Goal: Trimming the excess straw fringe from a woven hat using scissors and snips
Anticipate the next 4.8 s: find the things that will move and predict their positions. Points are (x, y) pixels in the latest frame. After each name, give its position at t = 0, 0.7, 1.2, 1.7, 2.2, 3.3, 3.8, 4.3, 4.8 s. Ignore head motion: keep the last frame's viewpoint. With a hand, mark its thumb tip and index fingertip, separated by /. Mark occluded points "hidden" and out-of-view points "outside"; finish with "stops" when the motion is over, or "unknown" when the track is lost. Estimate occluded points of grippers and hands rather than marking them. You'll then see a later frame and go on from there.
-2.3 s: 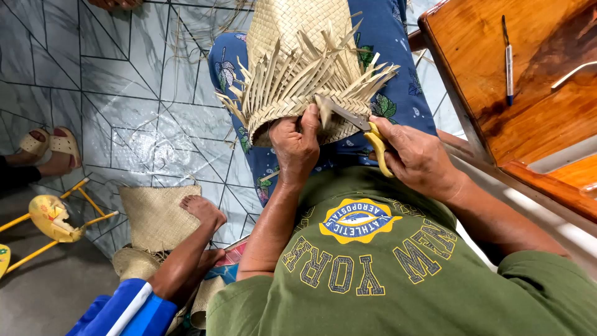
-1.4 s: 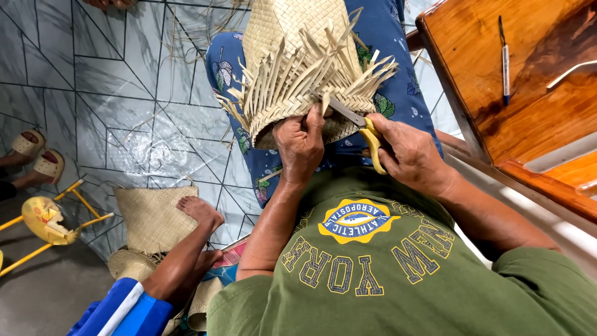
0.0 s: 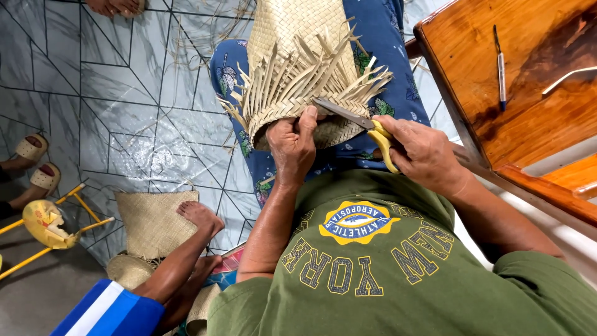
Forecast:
woven straw hat with fringe: (302, 70) (302, 70) (304, 71) (297, 64) (236, 105) (256, 127) (266, 127) (282, 132) (274, 164)
yellow-handled scissors: (371, 126) (369, 118) (370, 117) (345, 132) (330, 168) (357, 43) (363, 40) (368, 37) (390, 38)
left hand: (307, 109)/(317, 114) (313, 109)/(322, 116) (315, 109)/(321, 125) (282, 106)/(284, 105) (194, 91)/(186, 95) (240, 139)/(233, 142) (259, 144)/(251, 140) (263, 142)/(251, 131) (289, 179)/(278, 167)
right hand: (382, 147)/(373, 116) (382, 134)/(373, 106) (383, 135)/(374, 105) (358, 155)/(342, 136) (346, 195)/(324, 171) (368, 41)/(343, 31) unknown

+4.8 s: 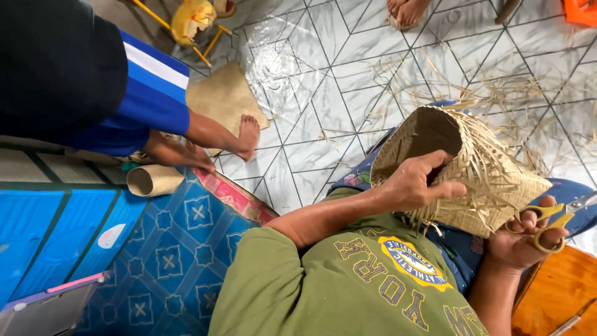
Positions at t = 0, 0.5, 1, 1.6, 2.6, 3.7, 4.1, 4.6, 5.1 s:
woven straw hat with fringe: (459, 173) (462, 167) (465, 170) (464, 172) (545, 195) (538, 171) (502, 164) (494, 164) (494, 166)
yellow-handled scissors: (558, 217) (563, 203) (560, 204) (562, 205) (541, 11) (476, 129) (451, 143) (435, 159) (410, 168)
left hand: (462, 188)/(448, 177) (456, 184)/(446, 172) (454, 187)/(449, 172) (452, 188)/(451, 163) (434, 182)/(426, 171) (476, 165)/(484, 116) (450, 165)/(453, 119) (414, 142)/(410, 107) (450, 128)/(441, 89)
right hand: (562, 231)/(547, 198) (560, 223)/(541, 193) (559, 224)/(541, 191) (555, 221)/(548, 190) (470, 77)/outside (458, 173)/(461, 114) (424, 177)/(439, 135) (411, 188)/(426, 151) (392, 197)/(406, 164)

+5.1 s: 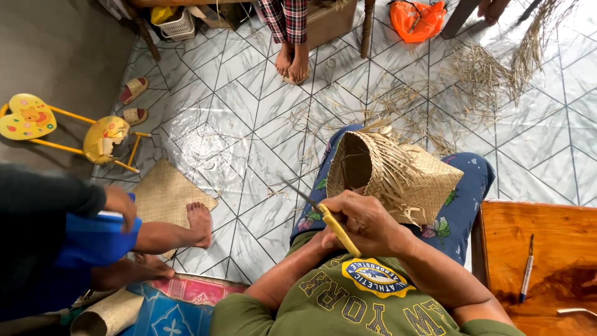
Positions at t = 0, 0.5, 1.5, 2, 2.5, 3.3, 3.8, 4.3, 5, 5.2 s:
woven straw hat with fringe: (394, 177) (377, 156) (392, 162) (393, 160) (394, 161) (389, 122) (388, 150) (394, 155) (401, 161) (401, 161)
yellow-handled scissors: (325, 212) (413, 207) (408, 202) (411, 203) (411, 205) (433, 222) (401, 204) (415, 223) (423, 215) (422, 213)
left hand: (349, 161)/(328, 135) (369, 174)/(357, 152) (380, 163)/(377, 171) (383, 163)/(382, 172) (388, 166)/(384, 174) (373, 141)/(367, 144) (374, 168)/(366, 164) (377, 164)/(372, 171) (398, 190)/(394, 192) (400, 189)/(395, 192)
right hand: (322, 243)/(320, 210) (392, 225)/(405, 198) (414, 225)/(415, 196) (417, 224)/(418, 197) (415, 223)/(417, 197) (411, 233)/(437, 204) (399, 224)/(411, 198) (417, 245)/(424, 215) (425, 240)/(434, 206) (424, 239)/(433, 204)

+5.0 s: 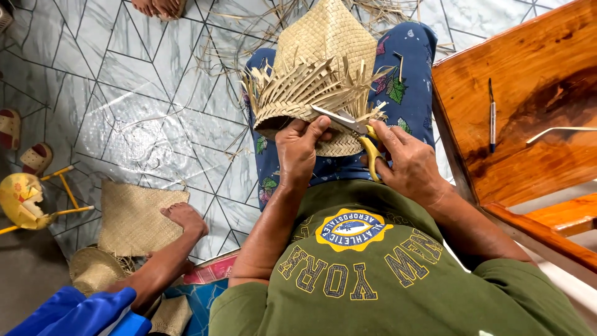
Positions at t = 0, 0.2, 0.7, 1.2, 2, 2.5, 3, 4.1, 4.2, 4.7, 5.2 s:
left hand: (326, 117)/(324, 120) (328, 116)/(326, 120) (329, 117)/(327, 120) (333, 117)/(331, 124) (335, 118)/(332, 130) (328, 116)/(323, 140) (333, 116)/(329, 134) (336, 115)/(332, 133) (335, 116)/(333, 133) (332, 118)/(331, 130) (337, 118)/(338, 127)
right hand: (377, 155)/(370, 117) (375, 154)/(368, 116) (375, 150)/(366, 114) (374, 150)/(365, 111) (377, 143)/(367, 111) (372, 147)/(366, 107) (367, 144)/(364, 105) (360, 142)/(365, 104) (360, 143)/(364, 105) (369, 139)/(364, 106) (354, 149)/(362, 106)

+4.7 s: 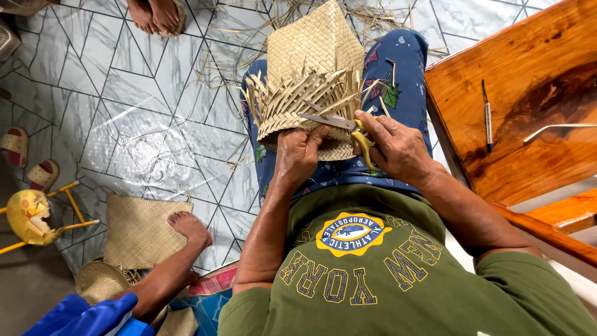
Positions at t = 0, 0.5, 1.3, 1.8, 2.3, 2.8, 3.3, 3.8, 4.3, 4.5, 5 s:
woven straw hat with fringe: (311, 80) (312, 80) (315, 81) (316, 81) (320, 82) (320, 82) (313, 84) (260, 76) (263, 90) (264, 91) (283, 83)
yellow-handled scissors: (354, 126) (353, 127) (353, 127) (355, 128) (354, 129) (354, 127) (379, 128) (373, 143) (358, 149) (368, 146) (386, 137)
left hand: (327, 124)/(327, 135) (331, 122)/(334, 132) (337, 122)/(335, 135) (339, 127)/(333, 146) (333, 130)/(333, 145) (342, 127)/(333, 146) (298, 109)/(306, 124) (217, 103)/(222, 93) (203, 92)/(207, 80) (208, 86)/(208, 62) (243, 83)/(242, 75)
right hand: (364, 142)/(358, 111) (350, 153)/(356, 111) (352, 151)/(356, 109) (357, 151)/(360, 114) (353, 153)/(357, 111) (353, 150)/(359, 110) (370, 151)/(371, 109) (367, 172)/(366, 129) (357, 177)/(354, 139) (362, 172)/(360, 135) (375, 161)/(381, 123)

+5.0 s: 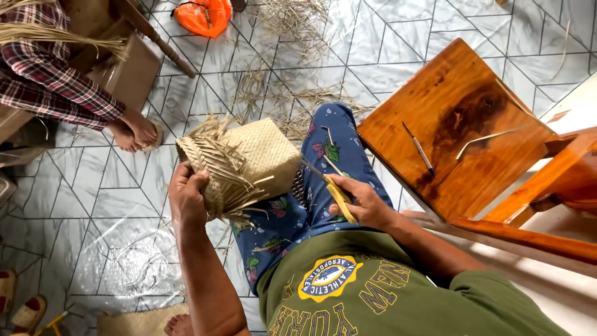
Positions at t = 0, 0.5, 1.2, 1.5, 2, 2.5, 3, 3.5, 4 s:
woven straw hat with fringe: (239, 166) (243, 162) (223, 118) (232, 114) (246, 114) (239, 165) (255, 155) (253, 152) (251, 147)
yellow-handled scissors: (332, 187) (387, 129) (411, 125) stops
left hand: (206, 175)/(204, 169) (218, 170)/(221, 172) (183, 157)/(185, 153) (198, 147)/(199, 143) (235, 141)/(230, 143) (216, 165)/(216, 166) (242, 165)/(245, 173) (239, 164)/(242, 170) (247, 168)/(237, 162)
right hand: (329, 208)/(325, 177) (375, 153)/(378, 125) (417, 134)/(422, 129) (418, 128)/(425, 119) (323, 109)/(334, 83) (292, 107)/(295, 95) (293, 127)/(291, 118) (294, 122)/(292, 115) (291, 90)/(294, 85)

